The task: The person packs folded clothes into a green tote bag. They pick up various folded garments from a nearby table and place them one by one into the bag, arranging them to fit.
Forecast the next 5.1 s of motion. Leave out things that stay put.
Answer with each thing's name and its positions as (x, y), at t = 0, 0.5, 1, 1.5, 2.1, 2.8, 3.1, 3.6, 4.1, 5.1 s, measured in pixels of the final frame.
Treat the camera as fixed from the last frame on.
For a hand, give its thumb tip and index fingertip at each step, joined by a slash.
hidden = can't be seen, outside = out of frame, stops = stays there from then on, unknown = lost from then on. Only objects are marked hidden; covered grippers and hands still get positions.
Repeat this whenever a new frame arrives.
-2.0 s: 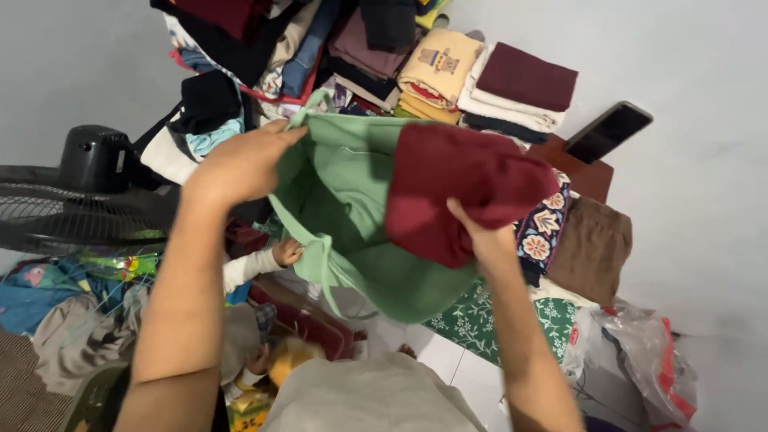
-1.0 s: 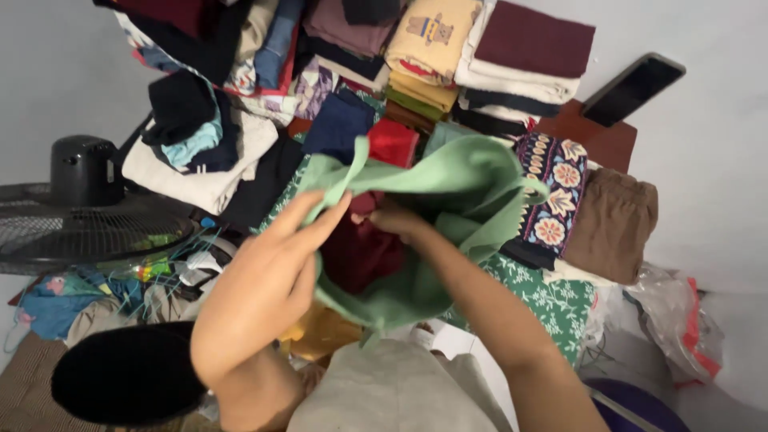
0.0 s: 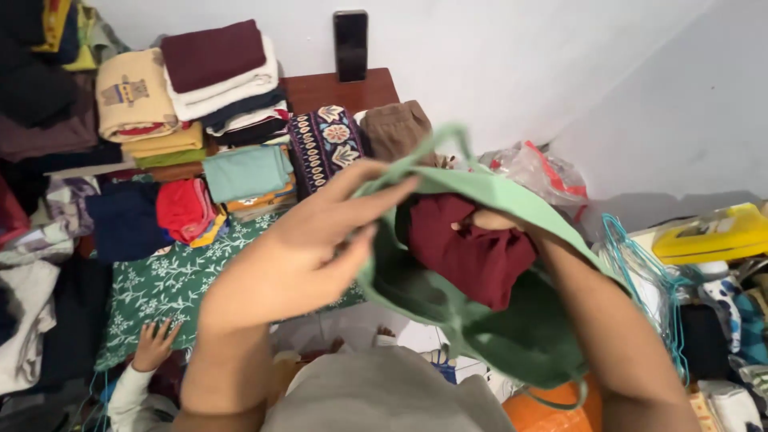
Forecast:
green tote bag: (492, 300) (466, 261) (445, 249) (451, 244) (442, 236) (449, 272) (455, 263) (441, 274) (393, 270) (410, 255)
dark red folded garment: (470, 250) (426, 244) (407, 253) (393, 253) (379, 252) (428, 258) stops
left hand: (370, 235)/(418, 183) (358, 262)/(378, 200) (346, 294)/(387, 239) (361, 275)/(385, 219) (356, 268)/(376, 212) (334, 278)/(355, 196) (331, 260)/(354, 188) (348, 243)/(355, 217) (357, 266)/(347, 238) (345, 158)/(337, 153)
right hand: (463, 198)/(451, 185) (431, 219)/(424, 209) (416, 221)/(412, 206) (403, 226)/(405, 209) (361, 283)/(367, 232) (453, 254)/(445, 200) (474, 216)/(476, 176) (447, 226)/(436, 221) (360, 170)/(364, 163) (347, 177)/(372, 153)

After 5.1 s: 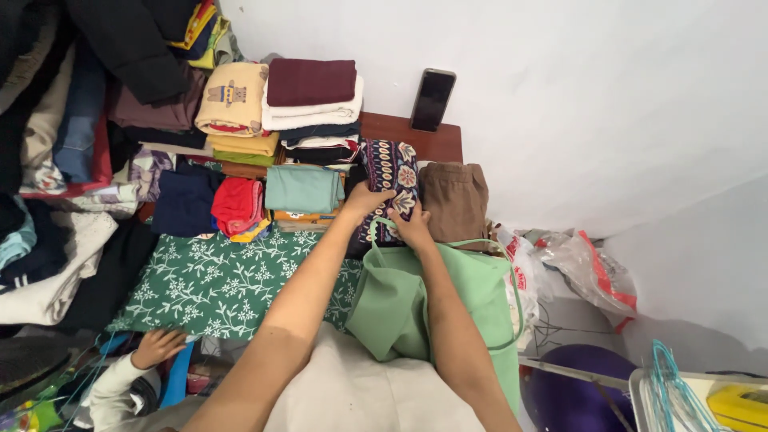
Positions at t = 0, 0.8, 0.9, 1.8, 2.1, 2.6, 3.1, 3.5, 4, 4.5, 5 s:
green tote bag: (414, 306) (414, 306) (414, 306) (423, 314) (433, 325) (451, 337) (466, 298) (454, 296) (449, 296) (437, 306) (474, 328)
navy floral embroidered cloth: (390, 180) (522, 165) (541, 177) (631, 286) (638, 301) (629, 306) (429, 291) (413, 305) (407, 296) (401, 285) (234, 244)
left hand: (392, 194)/(386, 187) (456, 173)/(449, 133) (454, 207)/(454, 174) (382, 271)/(373, 258) (389, 260)/(388, 258) (416, 234)/(424, 223) (406, 258)/(428, 235) (403, 274)/(432, 234) (396, 284)/(436, 236) (390, 278)/(429, 234) (370, 274)/(424, 226)
right hand: (388, 211)/(418, 195) (469, 170)/(477, 156) (487, 169)/(491, 158) (533, 249)/(544, 232) (525, 258)/(539, 242) (491, 275)/(504, 260) (407, 323)/(402, 307) (425, 299)/(436, 275) (387, 278)/(401, 254) (372, 306)/(375, 275) (540, 335)/(560, 302)

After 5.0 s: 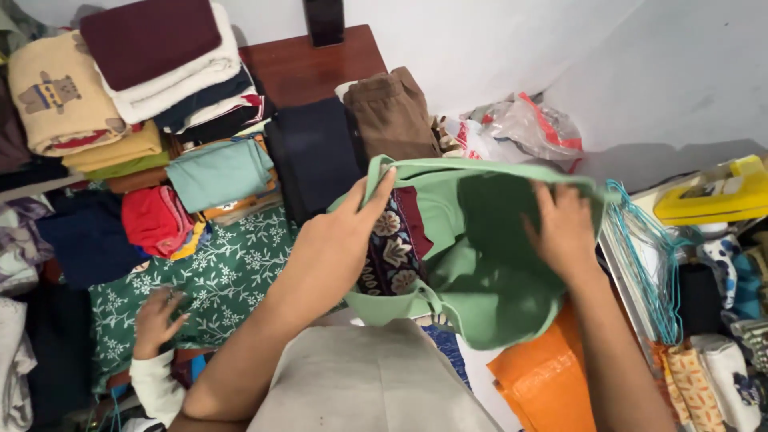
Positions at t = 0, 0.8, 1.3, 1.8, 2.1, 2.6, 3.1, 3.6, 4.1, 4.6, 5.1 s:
green tote bag: (474, 246) (474, 226) (325, 233) (286, 240) (299, 231) (294, 307) (298, 274) (303, 275) (307, 268) (310, 268) (298, 272)
brown folded shorts: (391, 114) (391, 114) (391, 114) (391, 114) (391, 114) (391, 114) (391, 114) (394, 112) (395, 111) (401, 112) (411, 86)
left hand: (351, 241)/(388, 168) (313, 209)/(341, 148) (77, 219)/(76, 117) (136, 220)/(116, 193) (319, 290)/(298, 282) (281, 278)/(293, 249) (237, 214)/(261, 193) (240, 213)/(267, 216) (237, 211)/(269, 211) (259, 209)/(276, 211) (255, 193)/(284, 185)
right hand: (527, 221)/(537, 183) (670, 167)/(636, 120) (544, 180)/(520, 108) (424, 183)/(388, 140) (416, 182)/(388, 130) (360, 283)/(313, 284) (418, 158)/(406, 152) (404, 135)/(442, 116) (408, 115)/(425, 124) (414, 97)/(410, 114) (421, 86)/(414, 72)

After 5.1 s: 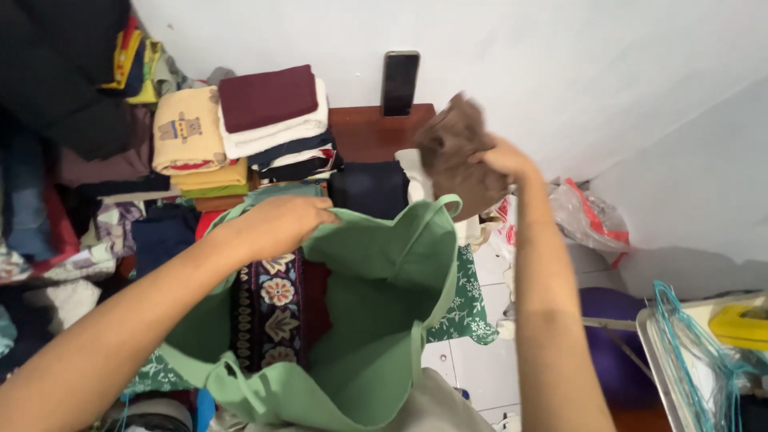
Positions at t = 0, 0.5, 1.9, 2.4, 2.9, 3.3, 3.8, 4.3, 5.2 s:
green tote bag: (330, 306) (344, 326) (364, 298) (370, 302) (373, 300) (381, 305) (362, 268) (359, 286) (360, 267)
brown folded shorts: (462, 156) (412, 153) (365, 302) (357, 311) (360, 327) (358, 330) (344, 280) (359, 282) (390, 257)
left hand: (311, 226)/(336, 225) (337, 204)/(351, 197) (351, 199)/(357, 180) (314, 212)/(332, 195) (315, 201)/(335, 183) (348, 225)/(359, 169) (380, 252)/(390, 209) (402, 331)/(403, 283) (401, 312)/(395, 269)
right hand: (472, 159)/(467, 145) (431, 186)/(426, 146) (382, 301)/(400, 292) (369, 330)/(394, 323) (362, 318)/(349, 286) (362, 316)/(357, 281) (476, 352)/(431, 331) (514, 372)/(487, 373) (464, 211)/(436, 195)

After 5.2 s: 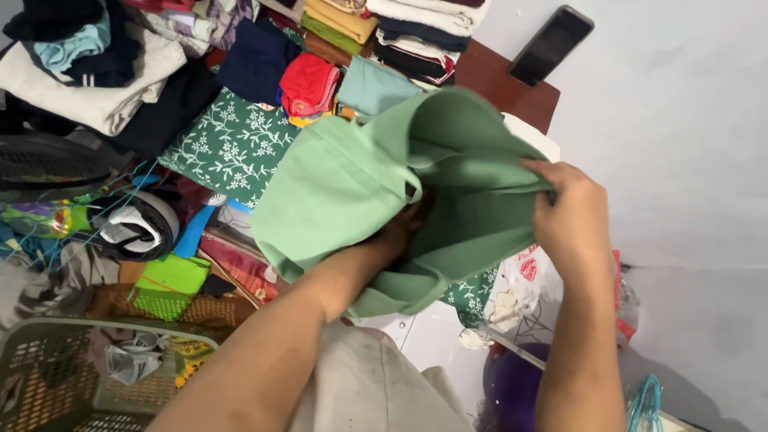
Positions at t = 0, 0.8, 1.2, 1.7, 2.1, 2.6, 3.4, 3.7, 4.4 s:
green tote bag: (396, 198) (386, 207) (385, 215) (375, 212) (382, 191) (384, 180) (376, 163) (370, 164) (346, 185)
brown folded shorts: (420, 210) hidden hidden hidden hidden (379, 213) (371, 211) stops
white folded garment: (532, 136) (532, 136) (532, 136) (532, 136) (532, 136) (532, 136) (532, 136) (532, 136) (518, 167)
left hand: (400, 263)/(417, 224) (394, 228)/(404, 194) (396, 222)/(403, 190) (371, 236)/(375, 209) (376, 217)/(379, 192) (385, 208)/(394, 189) (235, 170)/(266, 80) (300, 130)/(291, 34) (300, 119)/(273, 51)
right hand: (544, 196)/(526, 164) (473, 270)/(431, 242) (510, 323)/(500, 327) (468, 212)/(482, 167) (540, 171)/(514, 149) (537, 159)/(520, 131) (565, 186)/(523, 128) (507, 163)/(505, 108) (542, 187)/(531, 187)

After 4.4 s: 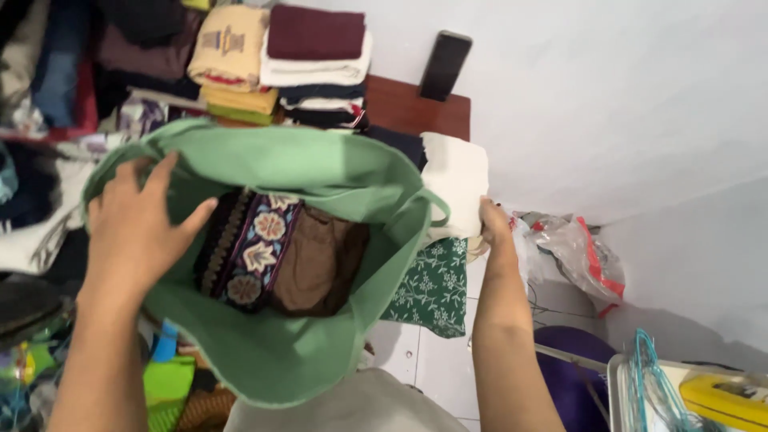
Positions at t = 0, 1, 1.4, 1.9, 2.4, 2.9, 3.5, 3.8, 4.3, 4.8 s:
green tote bag: (276, 252) (259, 259) (270, 266) (301, 269) (341, 298) (282, 249) (285, 245) (292, 237) (314, 231) (312, 242)
navy floral embroidered cloth: (250, 248) (250, 248) (250, 248) (250, 248) (250, 248) (250, 248) (262, 221) (267, 211) (273, 198) (276, 203)
white folded garment: (456, 182) (461, 192) (472, 193) (574, 130) (242, 252) (291, 261) (278, 265) (275, 275) (311, 263) (292, 264)
left hand: (212, 206)/(170, 155) (200, 217)/(165, 170) (205, 222)/(173, 174) (249, 234)/(224, 178) (237, 198)/(203, 141) (242, 216)/(205, 151) (258, 218)/(227, 156) (250, 211)/(229, 163) (321, 220)/(320, 192) (295, 246)/(304, 220)
right hand: (482, 195)/(473, 197) (467, 195)/(466, 192) (483, 184)/(481, 178) (614, 111)/(619, 81) (317, 232)/(330, 221) (344, 235)/(346, 226) (325, 245)/(320, 241) (352, 216)/(347, 207) (373, 224)/(367, 212) (371, 217)/(364, 204)

